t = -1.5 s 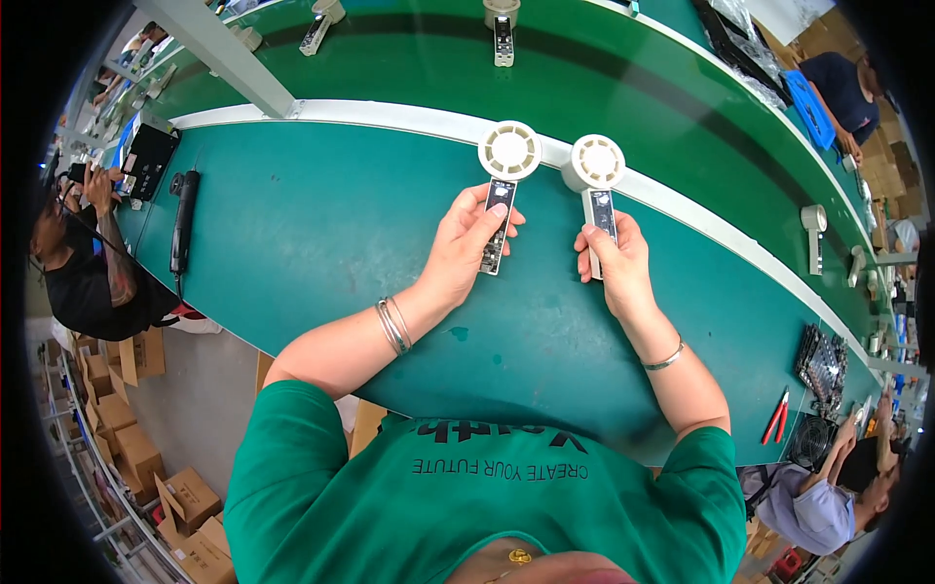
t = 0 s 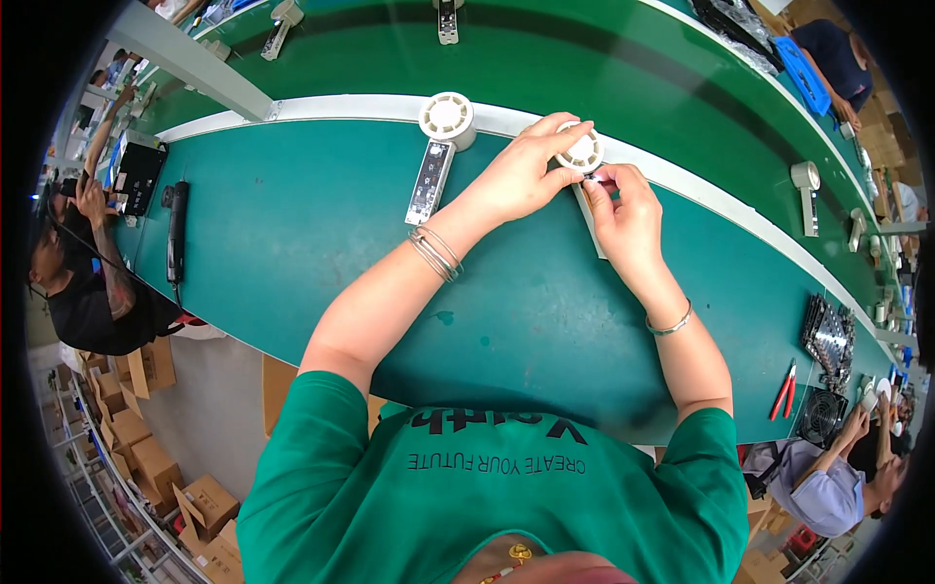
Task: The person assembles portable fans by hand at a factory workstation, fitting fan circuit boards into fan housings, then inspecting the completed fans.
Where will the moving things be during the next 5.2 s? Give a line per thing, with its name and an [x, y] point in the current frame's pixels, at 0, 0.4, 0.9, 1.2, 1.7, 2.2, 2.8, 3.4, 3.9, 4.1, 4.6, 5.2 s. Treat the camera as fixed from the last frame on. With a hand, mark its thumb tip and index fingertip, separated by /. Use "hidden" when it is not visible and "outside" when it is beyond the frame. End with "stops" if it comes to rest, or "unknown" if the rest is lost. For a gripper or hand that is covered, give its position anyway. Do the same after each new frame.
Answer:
white handheld fan with exposed circuit board: [586, 178] [588, 179] [589, 181] [589, 179] [591, 181] [586, 174] [656, 141] [803, 159] outside hidden [635, 38] [627, 218]
left hand: [580, 175]/[590, 126] [570, 210]/[577, 185] [574, 210]/[582, 183] [576, 212]/[583, 187] [579, 220]/[584, 194] [578, 214]/[580, 183] [659, 178]/[654, 144] [799, 215]/[789, 155] [735, 21]/outside unknown
right hand: [591, 185]/[602, 180] [597, 183]/[605, 179] [604, 183]/[608, 179] [604, 182]/[608, 178] [606, 183]/[610, 180] [609, 179]/[612, 179] [679, 158]/[677, 155] [821, 201]/[818, 189] outside unknown

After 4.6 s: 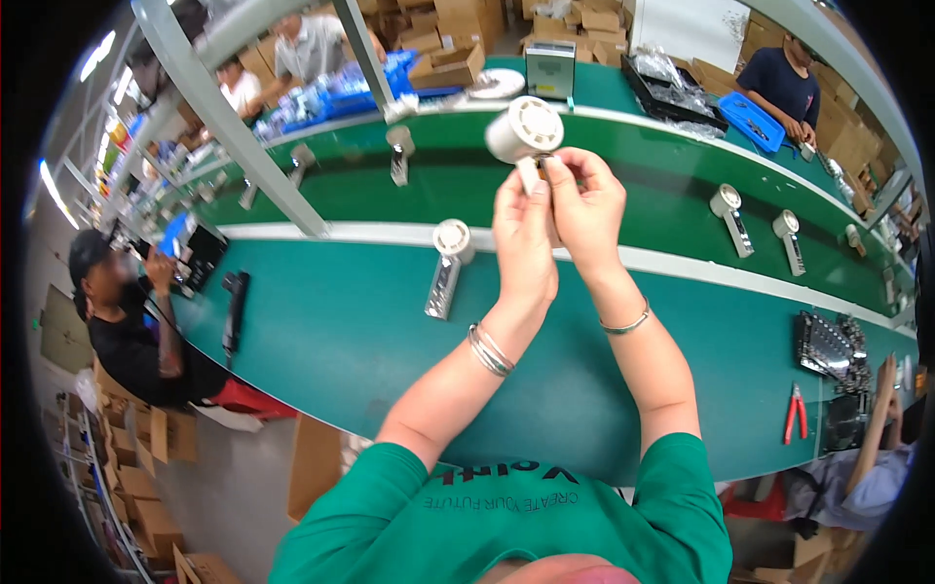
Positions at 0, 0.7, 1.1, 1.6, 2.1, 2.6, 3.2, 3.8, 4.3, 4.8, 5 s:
white handheld fan with exposed circuit board: [532, 158] [582, 289] stops
left hand: [538, 181]/[537, 163] [584, 310]/[575, 292] [584, 308]/[581, 288] [585, 319]/[580, 303] [582, 318]/[577, 290] [574, 326]/[580, 303] [572, 325]/[577, 294] [570, 324]/[577, 295] [565, 340]/[569, 314] [566, 323]/[572, 299] [563, 317]/[570, 294]
right hand: [548, 162]/[552, 157] [594, 288]/[596, 289] [597, 286]/[598, 286] [598, 286]/[598, 286] [598, 286]/[599, 286] [594, 287]/[596, 288] [594, 287]/[595, 288] [594, 289]/[597, 290] [588, 290]/[592, 289] [583, 294]/[597, 291] [587, 304]/[597, 303]

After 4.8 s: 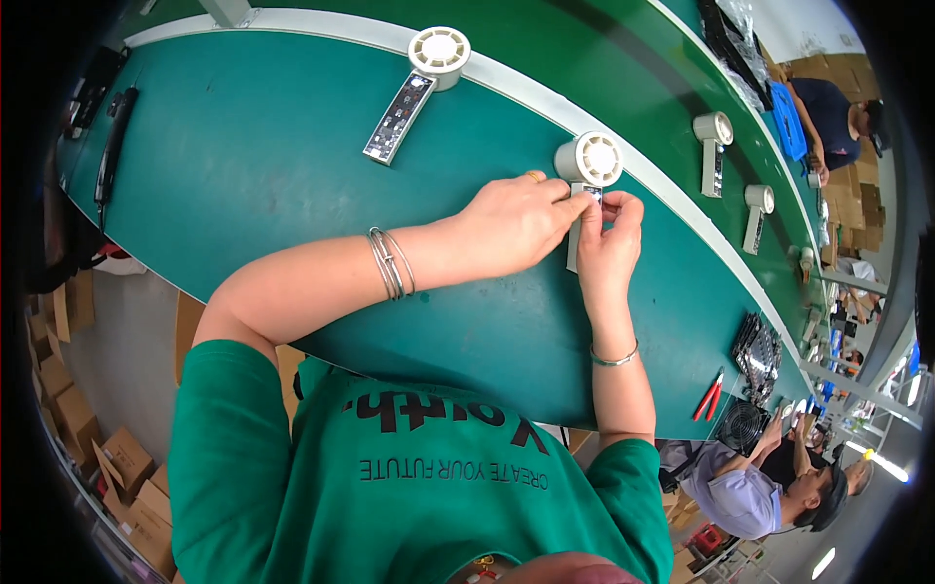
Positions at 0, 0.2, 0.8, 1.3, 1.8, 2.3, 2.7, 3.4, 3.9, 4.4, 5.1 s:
white handheld fan with exposed circuit board: [421, 83] [421, 83] [421, 83] [429, 86] [454, 73] [464, 66] [459, 75] stops
white handheld fan with exposed circuit board: [587, 188] [590, 190] [596, 187] [608, 191] [574, 116] stops
left hand: [559, 227]/[579, 201] [557, 216]/[578, 193] [569, 209]/[584, 191] [427, 118]/[412, 87] [451, 111]/[433, 91] [452, 88]/[463, 74] [450, 99]/[458, 81] stops
right hand: [589, 197]/[604, 200] [586, 209]/[595, 210] [580, 206]/[591, 212] [586, 212]/[608, 196] [560, 142]/[565, 119] [568, 133]/[563, 118] [567, 131]/[564, 113] [560, 133]/[563, 113] stops

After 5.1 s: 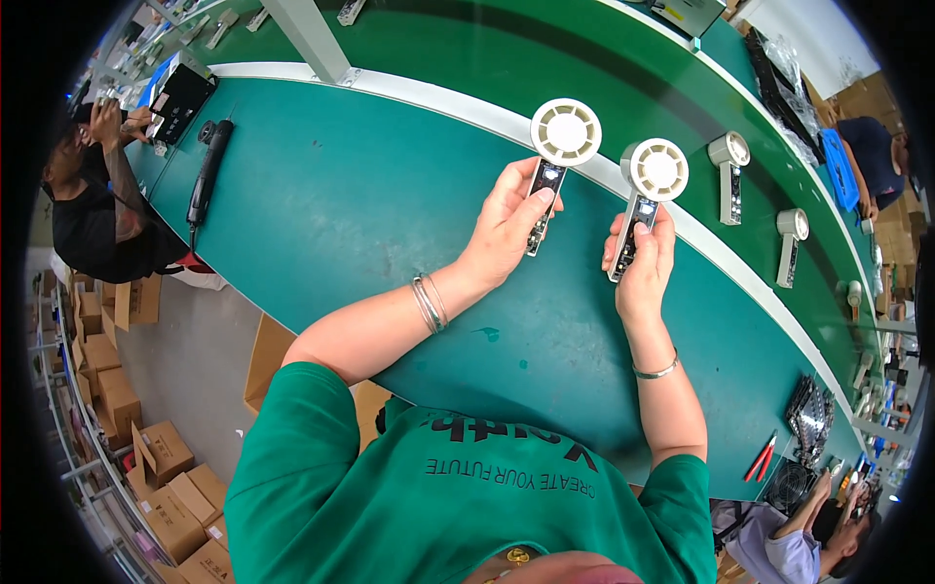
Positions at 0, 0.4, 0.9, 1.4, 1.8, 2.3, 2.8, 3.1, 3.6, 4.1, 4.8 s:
white handheld fan with exposed circuit board: [552, 166] [550, 166] [547, 167] [552, 166] [552, 166] [547, 161] [540, 150] [74, 198] [462, 252] [421, 282] outside
white handheld fan with exposed circuit board: [644, 200] [643, 200] [641, 200] [640, 202] [639, 201] [639, 203] [636, 194] [867, 499] [665, 326] [672, 350] outside
left hand: [547, 190]/[551, 166] [548, 190]/[549, 165] [544, 189]/[547, 166] [550, 191]/[551, 166] [549, 189]/[551, 167] [542, 189]/[548, 166] [528, 182]/[541, 160] [324, 158]/[355, 17] [434, 278]/[455, 243] [393, 306]/[414, 272] [345, 541]/[324, 556]
right hand: [641, 223]/[643, 198] [639, 223]/[641, 198] [637, 225]/[640, 198] [637, 223]/[639, 201] [637, 226]/[637, 199] [633, 232]/[639, 201] [623, 225]/[632, 200] [839, 470]/[880, 417] [676, 364]/[681, 323] [673, 369]/[678, 338] [801, 558]/[836, 543]

